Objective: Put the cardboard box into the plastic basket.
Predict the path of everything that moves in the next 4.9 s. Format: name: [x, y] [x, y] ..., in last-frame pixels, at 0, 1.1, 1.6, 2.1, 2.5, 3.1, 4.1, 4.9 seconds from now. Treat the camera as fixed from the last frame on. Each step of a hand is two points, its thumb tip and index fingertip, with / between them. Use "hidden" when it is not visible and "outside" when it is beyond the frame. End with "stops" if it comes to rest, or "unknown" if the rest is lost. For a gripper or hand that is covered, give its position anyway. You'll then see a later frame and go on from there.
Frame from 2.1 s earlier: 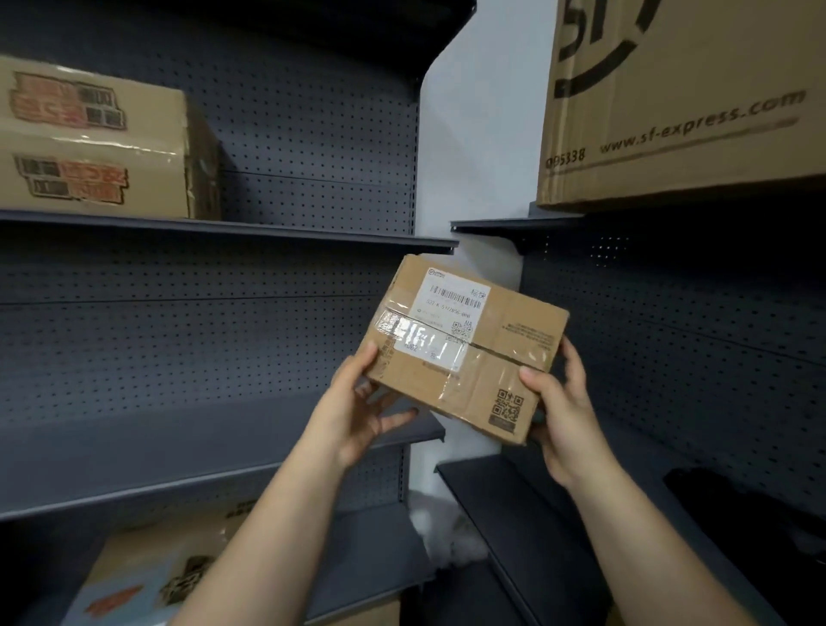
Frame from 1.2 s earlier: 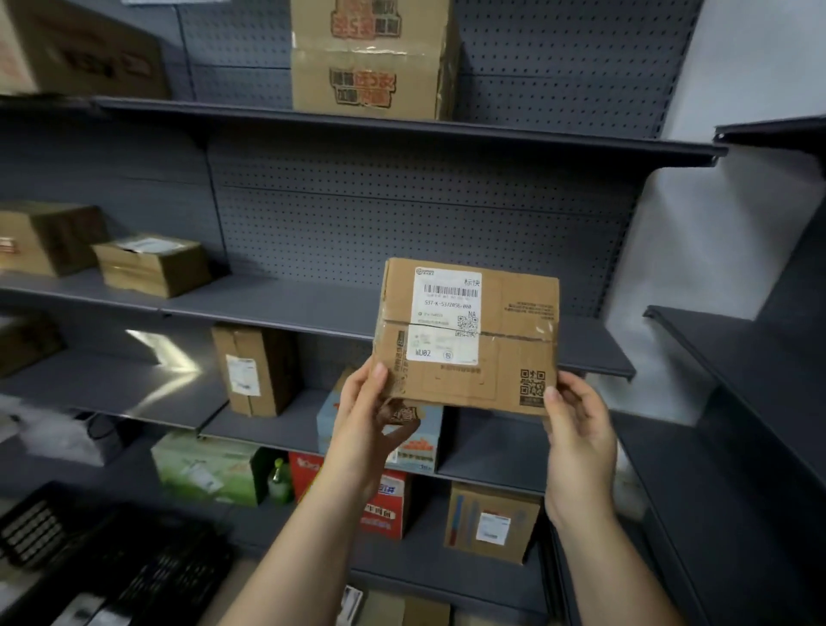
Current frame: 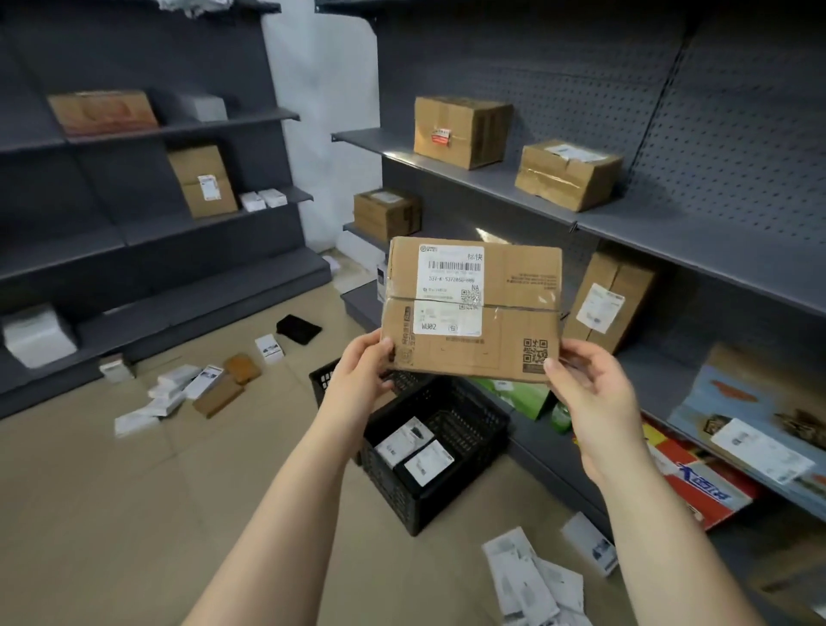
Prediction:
taped cardboard box with QR code: [472, 308] [399, 184] [358, 183] [374, 215] [389, 198] [387, 218] [403, 354] [403, 381]
left hand: [384, 340]/[395, 334] [349, 208]/[358, 206] [323, 198]/[330, 197] [345, 225]/[351, 223] [360, 208]/[365, 204] [365, 228]/[370, 223] [383, 349]/[385, 349] [390, 375]/[396, 374]
right hand: [545, 364]/[555, 341] [438, 219]/[445, 207] [386, 219]/[395, 210] [394, 247]/[403, 242] [410, 228]/[421, 226] [393, 246]/[398, 236] [405, 367]/[405, 368] [400, 388]/[399, 389]

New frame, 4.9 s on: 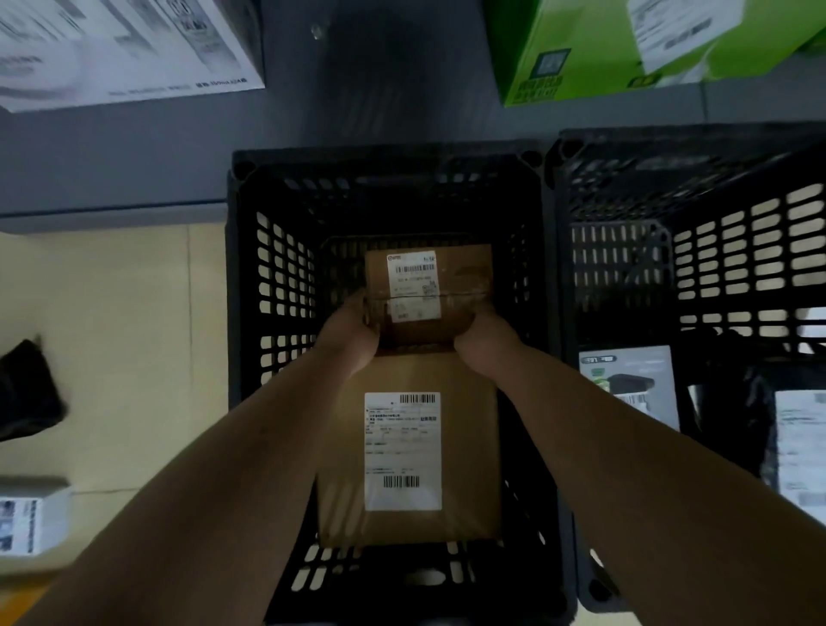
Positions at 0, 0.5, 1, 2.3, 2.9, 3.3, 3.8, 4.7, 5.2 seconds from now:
taped cardboard box with QR code: [429, 296] [426, 319] [426, 319] hidden hidden hidden hidden hidden hidden
left hand: [377, 317]/[374, 289] [329, 93]/outside unknown
right hand: [460, 332]/[453, 330] [490, 175]/outside unknown

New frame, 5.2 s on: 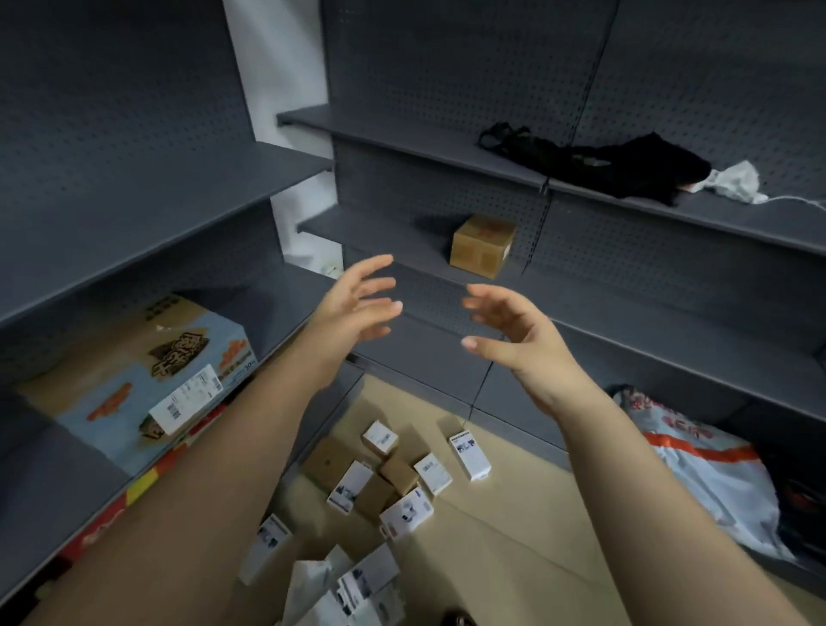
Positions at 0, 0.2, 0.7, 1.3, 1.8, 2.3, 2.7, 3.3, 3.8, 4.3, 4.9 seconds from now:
small cardboard box with green edges: [328, 461] [328, 461] [328, 461] [328, 461] [328, 461] [327, 464] [332, 460] [296, 407] [196, 345] [117, 278] [9, 133]
left hand: [400, 303]/[395, 258] [390, 288]/[377, 250] [288, 354]/[264, 329] [272, 397]/[257, 378] [313, 438]/[307, 430] [316, 472]/[315, 473] [310, 470]/[319, 469] [263, 423]/[267, 422] [132, 363]/[144, 365] outside outside
right hand: [463, 347]/[468, 293] [467, 310]/[467, 264] [368, 358]/[358, 322] [332, 392]/[324, 366] [344, 428]/[342, 409] [342, 452]/[341, 449] [347, 443]/[340, 443] [308, 378]/[306, 372] [229, 320]/[214, 283] [115, 206]/[125, 198] outside

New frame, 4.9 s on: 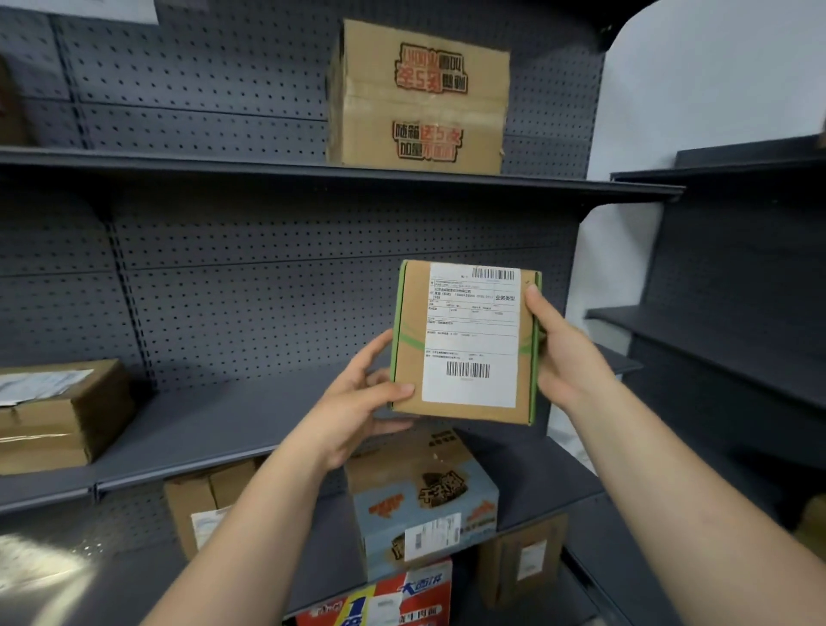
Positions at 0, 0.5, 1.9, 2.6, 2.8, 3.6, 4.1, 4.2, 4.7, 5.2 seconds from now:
small cardboard box with green edges: [466, 341] [527, 299] hidden hidden hidden hidden outside outside outside outside
left hand: [414, 394]/[399, 332] [473, 363]/[448, 318] unknown
right hand: [522, 290]/[497, 299] [612, 331]/[610, 298] outside unknown

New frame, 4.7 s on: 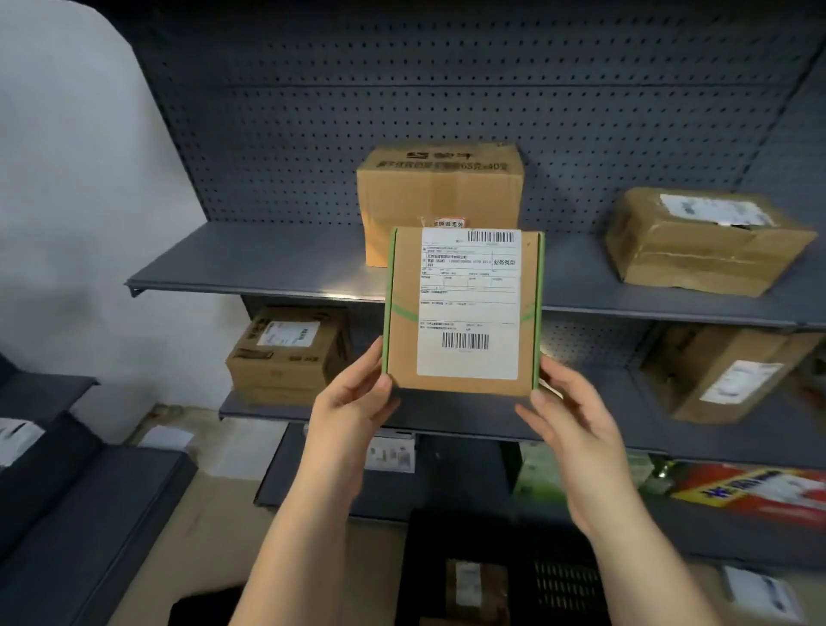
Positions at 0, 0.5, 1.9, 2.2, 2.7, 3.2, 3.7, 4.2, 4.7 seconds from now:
small cardboard box with green edges: [463, 310] [541, 314] [538, 369] [529, 435] [486, 544] [484, 569] [487, 575] [494, 560] [494, 560]
left hand: [384, 381]/[382, 342] [460, 385]/[456, 344] [473, 407]/[481, 378] [474, 469]/[482, 442] [444, 573]/[448, 547] [457, 592]/[454, 575] [459, 604]/[459, 587] [520, 528]/[524, 515] [595, 482]/[609, 463]
right hand: [532, 396]/[536, 360] [604, 407]/[617, 364] [570, 447]/[585, 427] [558, 507]/[565, 484] [503, 596]/[509, 579] [498, 606]/[505, 605] [496, 618]/[510, 603] [529, 559]/[542, 545] [621, 531]/[648, 511]

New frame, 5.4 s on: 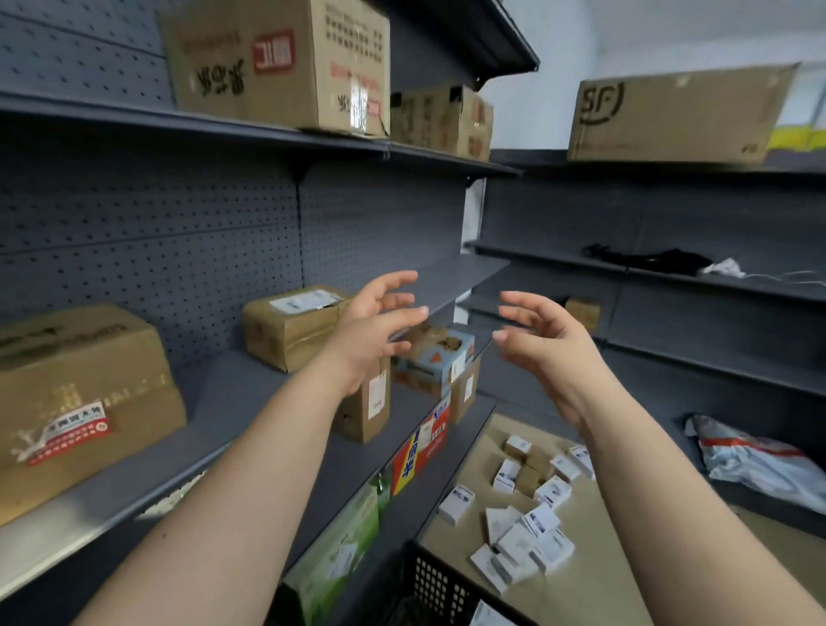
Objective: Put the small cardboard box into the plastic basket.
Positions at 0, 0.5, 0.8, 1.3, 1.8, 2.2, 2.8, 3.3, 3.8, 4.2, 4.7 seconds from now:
left hand: [425, 311]/[421, 277] [450, 163]/[444, 100] [580, 120]/[581, 41] [769, 134]/[778, 62] outside outside [682, 222]/[680, 201] [677, 250]/[671, 231] [686, 240]/[674, 223] [648, 258]/[642, 242] [597, 285]/[590, 275]
right hand: [493, 341]/[500, 300] [579, 211]/[604, 139] [708, 171]/[748, 82] outside outside outside [747, 242]/[775, 208] [716, 264]/[730, 237] [720, 250]/[721, 229] [673, 268]/[670, 252] [617, 293]/[617, 281]

